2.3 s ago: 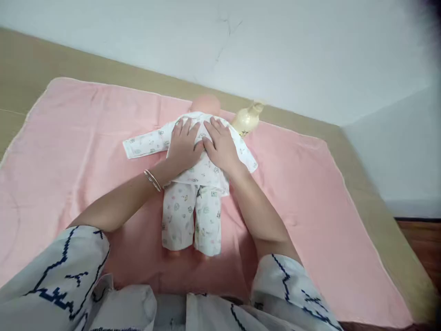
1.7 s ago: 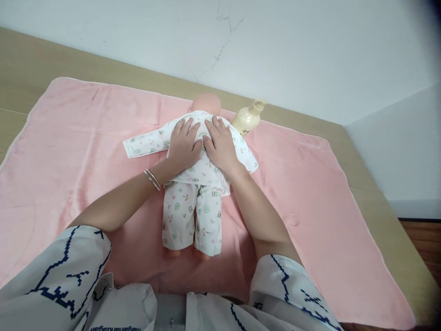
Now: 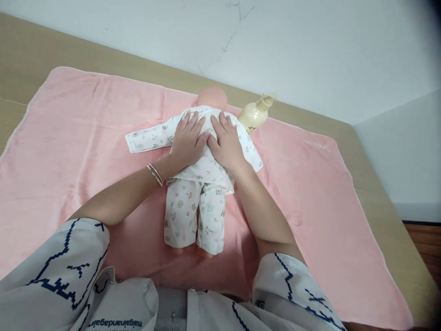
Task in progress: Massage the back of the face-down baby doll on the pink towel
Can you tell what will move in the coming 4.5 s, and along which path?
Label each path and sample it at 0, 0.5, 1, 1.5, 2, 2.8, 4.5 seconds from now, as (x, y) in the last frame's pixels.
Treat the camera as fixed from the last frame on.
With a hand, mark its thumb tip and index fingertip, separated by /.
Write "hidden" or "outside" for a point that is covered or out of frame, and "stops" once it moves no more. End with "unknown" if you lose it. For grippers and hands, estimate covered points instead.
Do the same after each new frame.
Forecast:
left hand: (209, 133)/(207, 121) (203, 133)/(207, 130) (200, 132)/(204, 123) (199, 131)/(204, 122) (221, 125)/(225, 116) (232, 82)/(257, 77) (196, 107)/(256, 95)
right hand: (209, 134)/(209, 116) (206, 139)/(204, 126) (204, 138)/(200, 121) (211, 134)/(208, 114) (240, 115)/(254, 84) (243, 110)/(256, 86) (183, 245)/(183, 177)

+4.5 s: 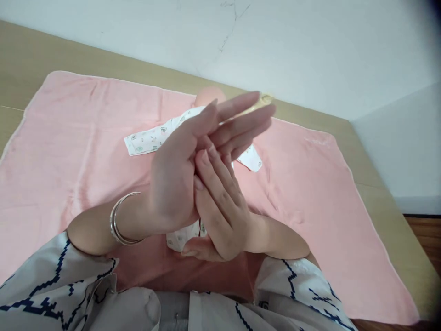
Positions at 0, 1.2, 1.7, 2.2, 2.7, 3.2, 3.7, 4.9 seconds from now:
baby doll in white patterned pajamas: (191, 117) (191, 117) (191, 117) (191, 117) (203, 169) stops
left hand: (197, 107)/(259, 93) (292, 233)/(305, 144) (257, 149)/(263, 106) (211, 103)/(226, 109) (193, 115)/(201, 119) (193, 117)/(200, 120) (195, 118)/(202, 123) (211, 134)/(210, 128)

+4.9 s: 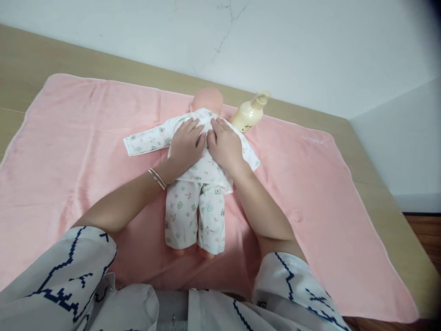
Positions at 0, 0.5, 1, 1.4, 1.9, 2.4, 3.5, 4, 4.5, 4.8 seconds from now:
left hand: (207, 134)/(207, 128) (204, 132)/(205, 123) (202, 132)/(201, 121) (202, 133)/(204, 131) (205, 134)/(207, 127) (205, 132)/(201, 119) (203, 133)/(202, 127) (203, 134)/(203, 132) (205, 134)/(207, 130) (204, 133)/(205, 122)
right hand: (210, 131)/(208, 120) (209, 132)/(210, 116) (208, 132)/(209, 117) (210, 134)/(204, 128) (209, 134)/(207, 121) (207, 131)/(206, 115) (210, 135)/(204, 133) (208, 135)/(205, 131) (208, 134)/(204, 131) (206, 134)/(206, 120)

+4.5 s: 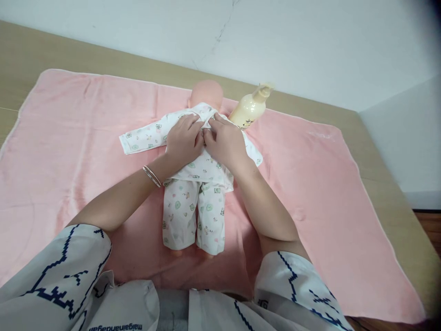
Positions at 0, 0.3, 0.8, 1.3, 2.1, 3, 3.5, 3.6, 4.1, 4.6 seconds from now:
left hand: (203, 130)/(205, 126) (203, 129)/(203, 117) (199, 133)/(203, 130) (203, 129)/(200, 118) (204, 130)/(203, 116) (204, 130)/(205, 116) (203, 130)/(203, 118) (204, 130)/(204, 117) (199, 130)/(198, 125) (201, 131)/(198, 124)
right hand: (207, 130)/(203, 127) (205, 130)/(205, 115) (208, 133)/(203, 136) (206, 130)/(206, 115) (204, 128)/(206, 115) (207, 131)/(202, 115) (207, 131)/(203, 114) (207, 130)/(203, 113) (207, 131)/(204, 119) (207, 132)/(209, 118)

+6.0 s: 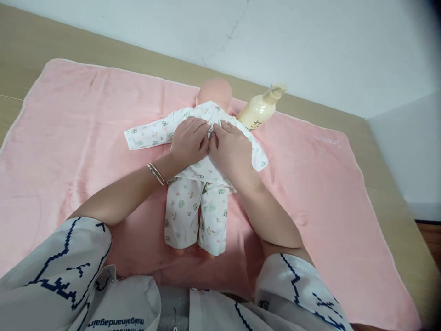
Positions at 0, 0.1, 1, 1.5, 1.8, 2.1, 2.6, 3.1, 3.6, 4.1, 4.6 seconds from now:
left hand: (210, 133)/(211, 131) (210, 131)/(210, 124) (211, 130)/(213, 118) (212, 130)/(210, 126) (210, 128)/(209, 114) (206, 126)/(207, 113) (206, 125)/(208, 109) (205, 125)/(207, 121) (206, 129)/(209, 126) (208, 129)/(211, 123) (211, 127)/(212, 114)
right hand: (215, 134)/(211, 126) (212, 133)/(211, 121) (213, 132)/(210, 112) (213, 133)/(210, 118) (211, 131)/(210, 111) (211, 130)/(213, 110) (209, 127)/(213, 107) (212, 129)/(210, 117) (211, 134)/(208, 125) (210, 127)/(214, 111) (211, 126)/(215, 108)

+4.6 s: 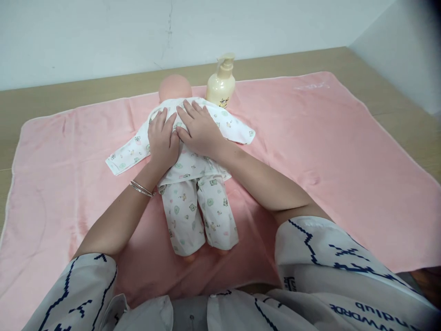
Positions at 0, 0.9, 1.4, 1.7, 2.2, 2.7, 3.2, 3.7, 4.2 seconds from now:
left hand: (178, 128)/(177, 115) (176, 129)/(175, 119) (174, 130)/(174, 119) (177, 130)/(175, 116) (178, 132)/(177, 125) (178, 132)/(179, 129) (177, 130)/(176, 119) (175, 130)/(176, 122) (178, 133)/(180, 132)
right hand: (179, 127)/(177, 108) (177, 129)/(175, 110) (179, 130)/(176, 111) (179, 132)/(175, 109) (182, 132)/(178, 128) (182, 132)/(179, 124) (181, 132)/(174, 114) (182, 131)/(178, 117) (182, 134)/(176, 128)

